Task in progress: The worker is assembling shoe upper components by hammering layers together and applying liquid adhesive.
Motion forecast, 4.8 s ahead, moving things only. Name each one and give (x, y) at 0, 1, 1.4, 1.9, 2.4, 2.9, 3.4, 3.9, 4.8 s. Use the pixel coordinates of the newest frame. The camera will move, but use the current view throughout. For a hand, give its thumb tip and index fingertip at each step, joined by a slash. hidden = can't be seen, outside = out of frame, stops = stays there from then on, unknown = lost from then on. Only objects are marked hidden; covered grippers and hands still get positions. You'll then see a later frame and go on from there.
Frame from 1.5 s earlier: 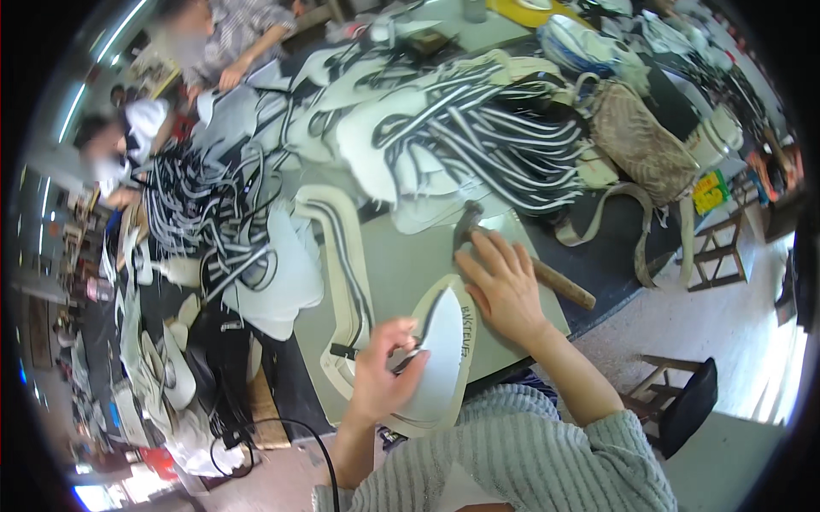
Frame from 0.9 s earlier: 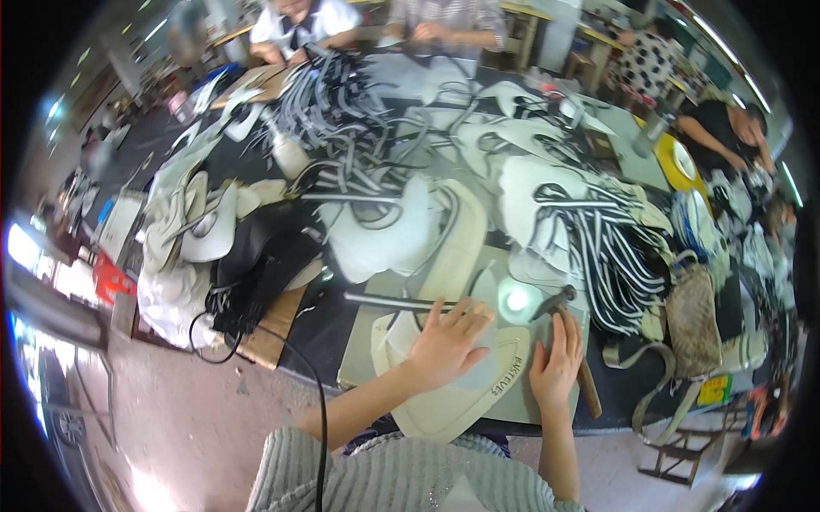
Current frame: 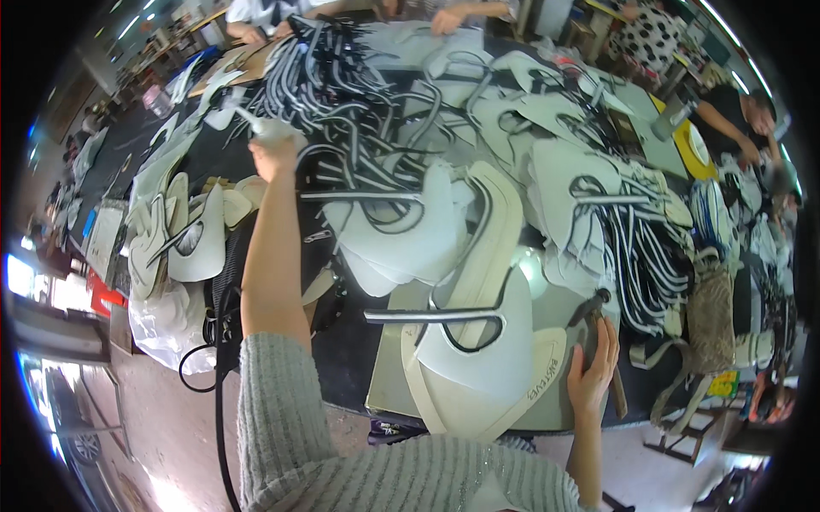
white squeeze glue bottle: (274, 134) (631, 378) (660, 349) (667, 328) (620, 304) (609, 294) (597, 313) (593, 314) (589, 326)
white shoe upper with striped trim: (480, 352) (480, 352) (483, 353) (492, 362) (494, 363) (497, 361) (499, 361) (498, 363) (488, 371)
crumpled clear plastic nozzle cap: (233, 104) (543, 400) hidden hidden hidden hidden hidden hidden hidden
left hand: (293, 135)/(258, 139) (550, 402)/(554, 369) (514, 371)/(525, 353) (497, 395)/(517, 378) (496, 395)/(516, 377) (499, 398)/(518, 381) (501, 396)/(517, 381) (502, 396)/(515, 381) (479, 412)/(499, 395)
right hand: (584, 347)/(604, 320) (642, 416)/(647, 354) (684, 382)/(681, 346) (664, 348)/(702, 311) (635, 308)/(649, 290) (623, 295)/(634, 282) (613, 314)/(624, 298) (610, 316)/(621, 298) (604, 329)/(616, 308)

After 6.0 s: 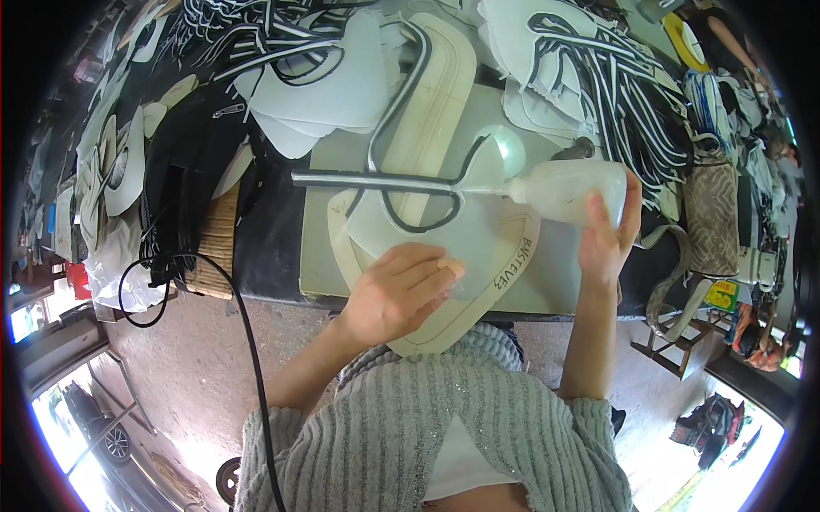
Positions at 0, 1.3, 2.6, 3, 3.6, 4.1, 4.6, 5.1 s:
white squeeze glue bottle: (574, 192) (561, 259) (503, 147) (493, 143) (497, 156) (515, 167) (522, 171) (481, 168)
white shoe upper with striped trim: (442, 239) (435, 249) (414, 235) (418, 238) (422, 242) stops
left hand: (442, 292)/(456, 269) (408, 307)/(422, 288) (358, 134)/(364, 132) unknown
right hand: (591, 192)/(610, 165) (566, 267)/(594, 244) (520, 147)/(542, 115) (513, 144)/(541, 107) (519, 142)/(535, 111) (530, 161)/(544, 120) (543, 167)/(563, 134) (479, 186)/(532, 140)

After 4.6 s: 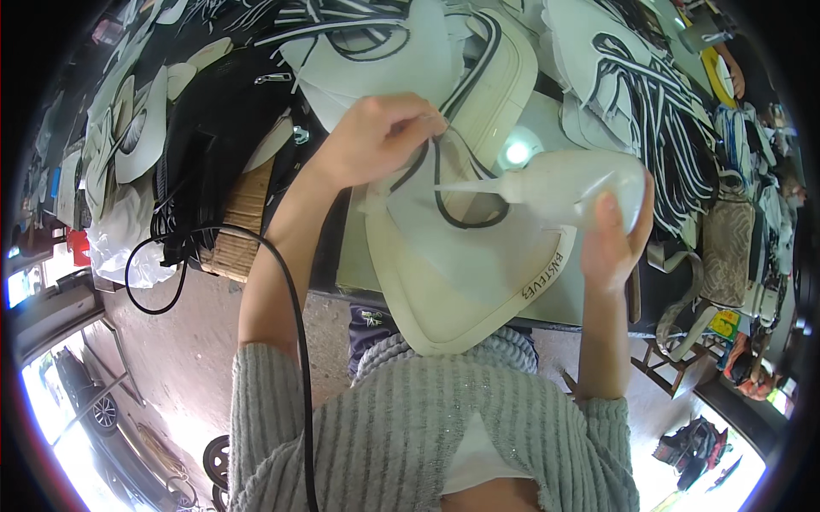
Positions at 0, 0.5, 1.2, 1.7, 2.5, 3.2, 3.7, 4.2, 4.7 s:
white squeeze glue bottle: (579, 189) (550, 183) (537, 186) (533, 181) (538, 160) (616, 216) (619, 222) (572, 189) (276, 176)
white shoe upper with striped trim: (471, 246) (473, 249) (472, 250) (471, 248) (468, 245) (508, 278) stops
crumpled clear plastic nozzle cap: hidden hidden hidden hidden hidden (474, 155) (496, 139) (493, 107) (210, 161)
left hand: (431, 120)/(436, 124) (447, 119)/(433, 126) (451, 117)/(438, 125) (452, 115)/(440, 123) (443, 110)/(444, 113) (431, 117)/(458, 110) (462, 130)/(480, 109) (550, 245)/(537, 97) (298, 176)/(241, 132)
right hand: (602, 190)/(619, 159) (546, 200)/(598, 164) (529, 206)/(595, 169) (518, 201)/(583, 155) (558, 160)/(593, 123) (658, 247)/(668, 212) (652, 249)/(670, 220) (618, 208)/(583, 169) (550, 254)/(562, 231)

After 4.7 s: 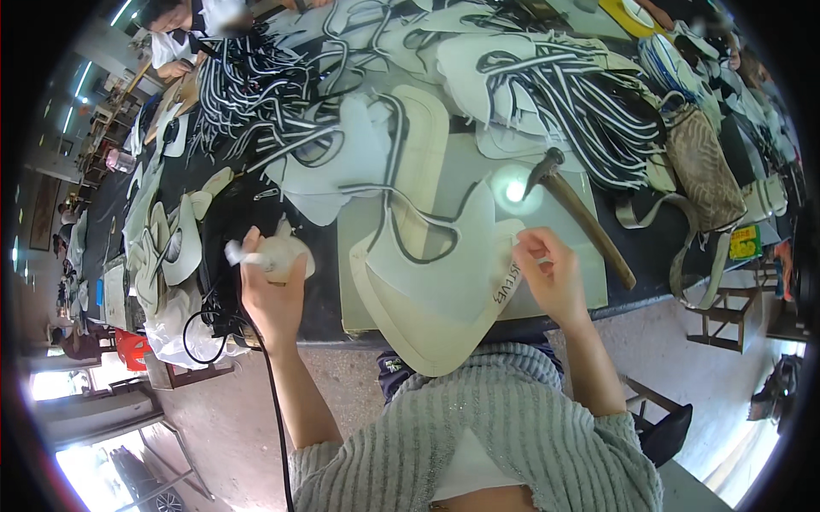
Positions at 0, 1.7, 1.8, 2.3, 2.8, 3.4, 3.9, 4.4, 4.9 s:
white shoe upper with striped trim: (436, 275) (116, 242) (135, 244) (211, 262) (190, 287) stops
white shoe upper with striped trim: (183, 248) (183, 248) (183, 248) (183, 248) (183, 248) (197, 231) (75, 260) (228, 58) (488, 249)
left hand: (298, 257)/(253, 233) (117, 265)/(113, 263) (135, 264)/(130, 262) (213, 265)/(213, 257) (211, 310)/(206, 309) (182, 269)/(172, 268) (78, 275)/(72, 272) (90, 123)/(93, 103) (394, 222)/(370, 198)
right hand: (506, 259)/(515, 237) (517, 191)/(514, 154) (514, 192)/(512, 154) (502, 205)/(502, 170) (534, 214)/(532, 185) (561, 220)/(557, 195) (543, 216)/(542, 191) (520, 197)/(512, 160) (511, 236)/(508, 212)

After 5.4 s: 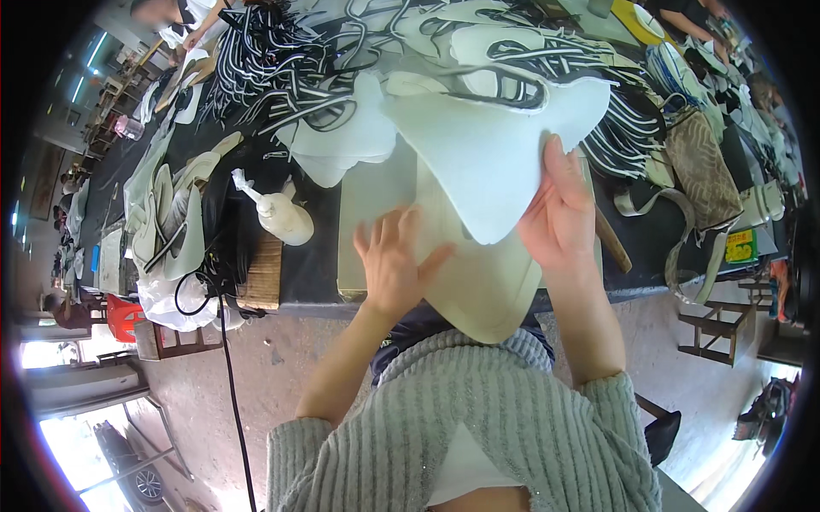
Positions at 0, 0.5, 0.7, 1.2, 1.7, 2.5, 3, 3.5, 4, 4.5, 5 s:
white shoe upper with striped trim: (493, 154) (491, 281) (486, 272) (475, 268) (474, 271) (484, 271) (488, 262) (472, 257) (473, 263) (469, 274) (474, 278)
cream shoe pattern template: (468, 262) (457, 248) stops
left hand: (444, 249)/(403, 199) (444, 272)/(423, 238) (427, 264)/(400, 225) (417, 266)/(389, 225) (419, 268)/(396, 221) (469, 290)/(452, 240) (508, 294)/(512, 244) (470, 308)/(480, 262) (462, 222)/(457, 180) (478, 249)/(481, 201) (492, 232)/(490, 195)
right hand: (556, 145)/(545, 117) (544, 242)/(555, 225) (531, 235)/(549, 206) (521, 228)/(532, 203) (521, 231)/(533, 203) (527, 232)/(535, 204) (526, 233)/(537, 201) (524, 264)/(522, 230) (520, 270)/(516, 237) (516, 272)/(513, 238) unknown

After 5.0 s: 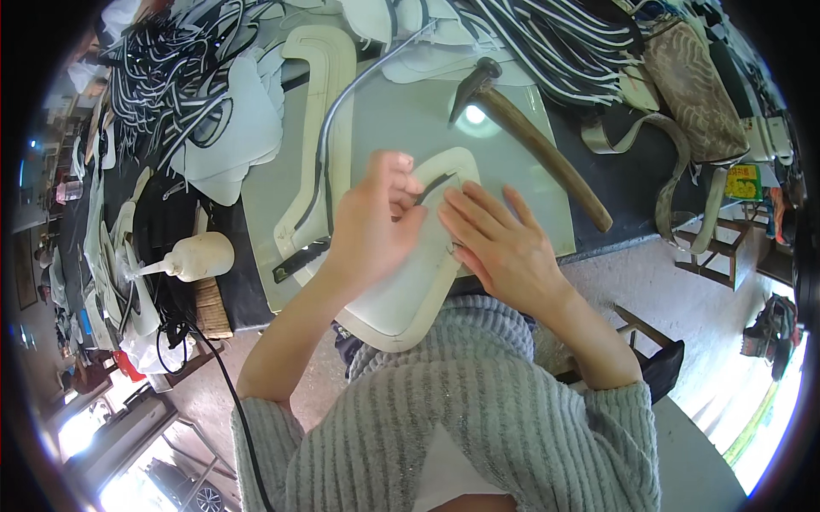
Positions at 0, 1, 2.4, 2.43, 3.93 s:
wooden-handled hammer: (536, 142) (536, 142) (533, 207) (533, 207) (525, 201)
left hand: (421, 209)/(408, 164) (420, 190)/(418, 148) (419, 204)/(431, 187) (417, 206)/(425, 186) (421, 217)/(412, 195)

